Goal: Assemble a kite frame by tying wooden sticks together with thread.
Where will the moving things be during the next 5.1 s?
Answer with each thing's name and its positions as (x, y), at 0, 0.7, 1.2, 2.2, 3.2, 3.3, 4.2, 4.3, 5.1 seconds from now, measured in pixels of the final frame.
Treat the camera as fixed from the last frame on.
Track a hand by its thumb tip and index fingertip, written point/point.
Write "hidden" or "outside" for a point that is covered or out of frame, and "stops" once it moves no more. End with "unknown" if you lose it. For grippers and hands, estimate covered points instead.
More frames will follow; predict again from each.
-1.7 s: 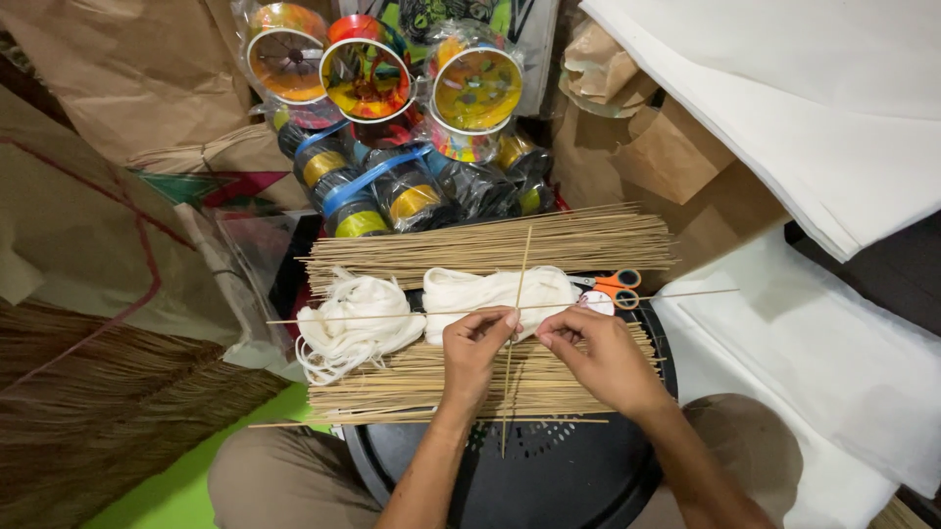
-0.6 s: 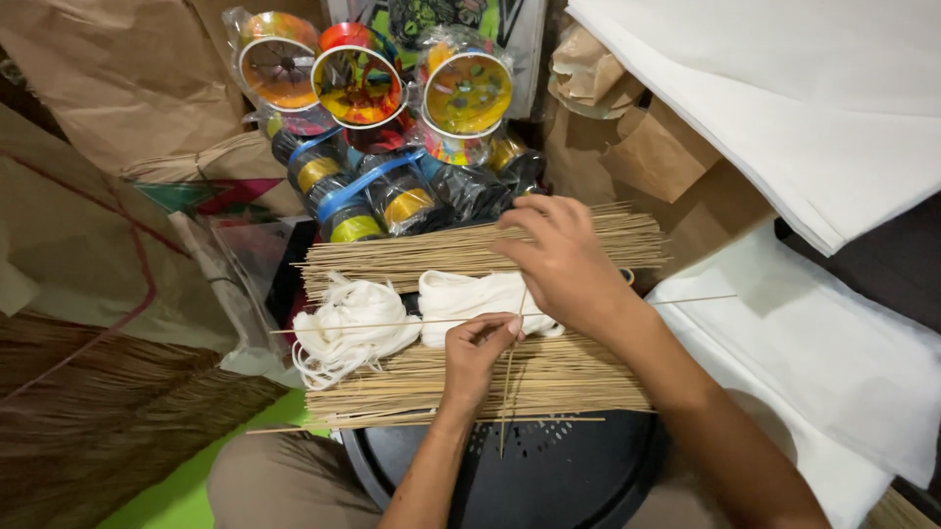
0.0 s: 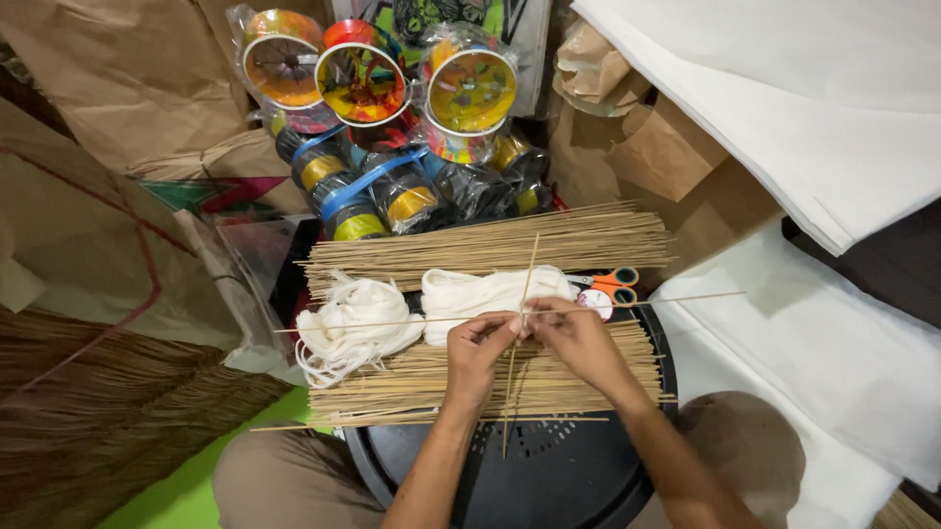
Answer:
right hand: (528, 332)/(519, 306) (505, 298)/(505, 292) (515, 317)/(510, 315) (516, 299)/(514, 299) (544, 317)/(541, 316) (542, 316)/(540, 319) (556, 348)/(549, 344) (564, 379)/(554, 380) (542, 335)/(547, 320)

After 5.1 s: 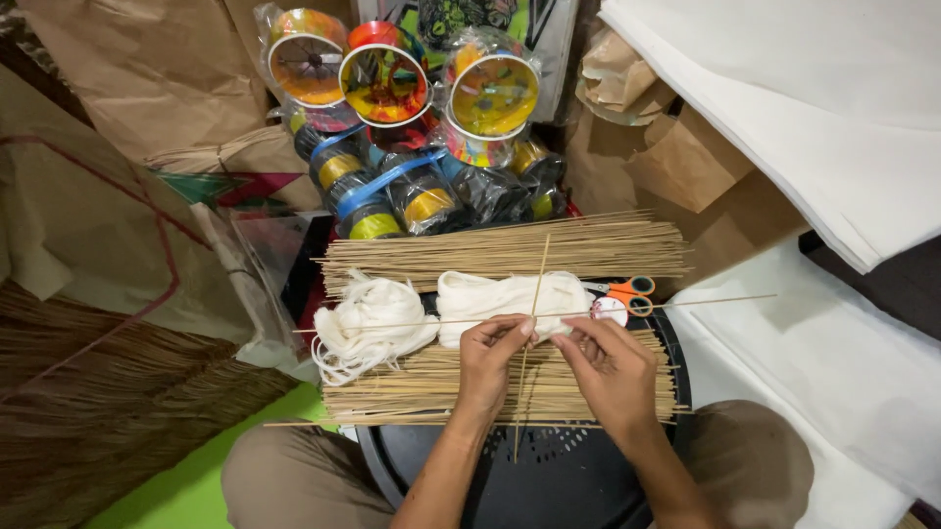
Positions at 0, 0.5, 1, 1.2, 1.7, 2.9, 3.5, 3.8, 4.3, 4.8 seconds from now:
right hand: (555, 337)/(561, 322) (522, 302)/(535, 303) (541, 305)/(539, 301) (530, 288)/(524, 284) (570, 397)/(566, 405) (565, 239)/(541, 337) (549, 303)/(536, 289) (563, 381)/(566, 384) (552, 326)/(543, 322) (552, 325)/(542, 323)

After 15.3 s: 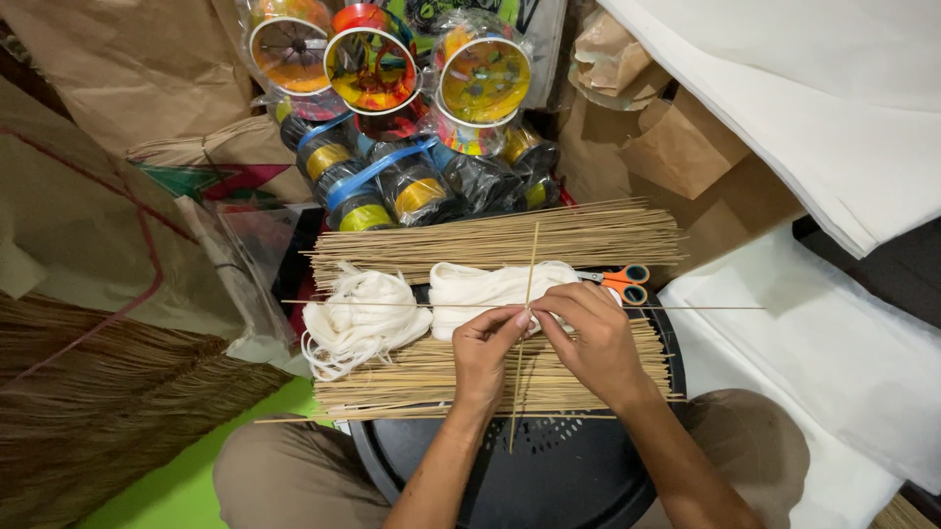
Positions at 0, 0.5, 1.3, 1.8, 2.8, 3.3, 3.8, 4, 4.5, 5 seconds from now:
right hand: (537, 307)/(533, 308) (539, 311)/(536, 299) (522, 306)/(503, 296) (529, 303)/(527, 307) (550, 332)/(548, 335) (542, 323)/(532, 320) (521, 282)/(518, 280) (515, 271)/(504, 262) (539, 328)/(527, 317) (510, 298)/(498, 287)

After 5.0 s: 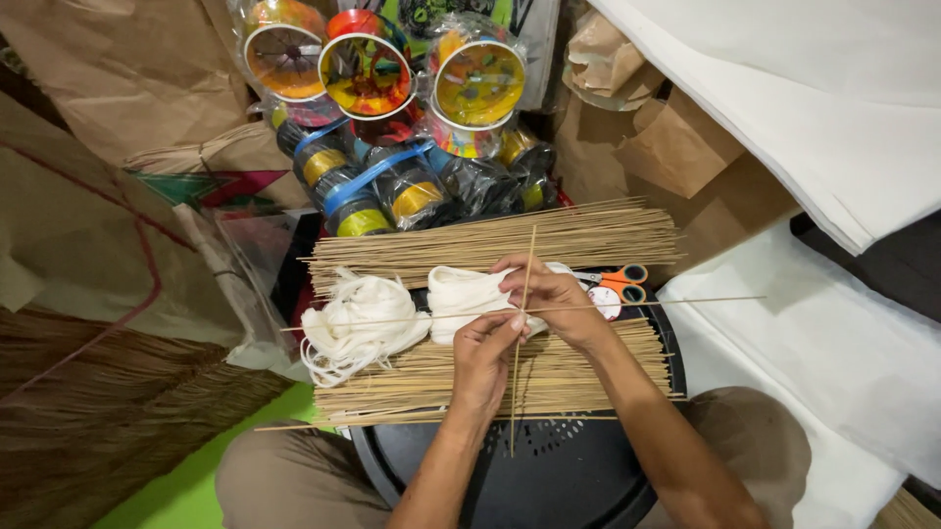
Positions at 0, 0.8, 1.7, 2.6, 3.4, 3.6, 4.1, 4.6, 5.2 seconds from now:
right hand: (509, 299)/(498, 289) (530, 317)/(526, 316) (525, 309)/(530, 306) (531, 326)/(528, 309) (529, 308)/(525, 312) (526, 310)/(525, 310) (537, 327)/(524, 321) (534, 338)/(529, 336) (527, 335)/(523, 337)

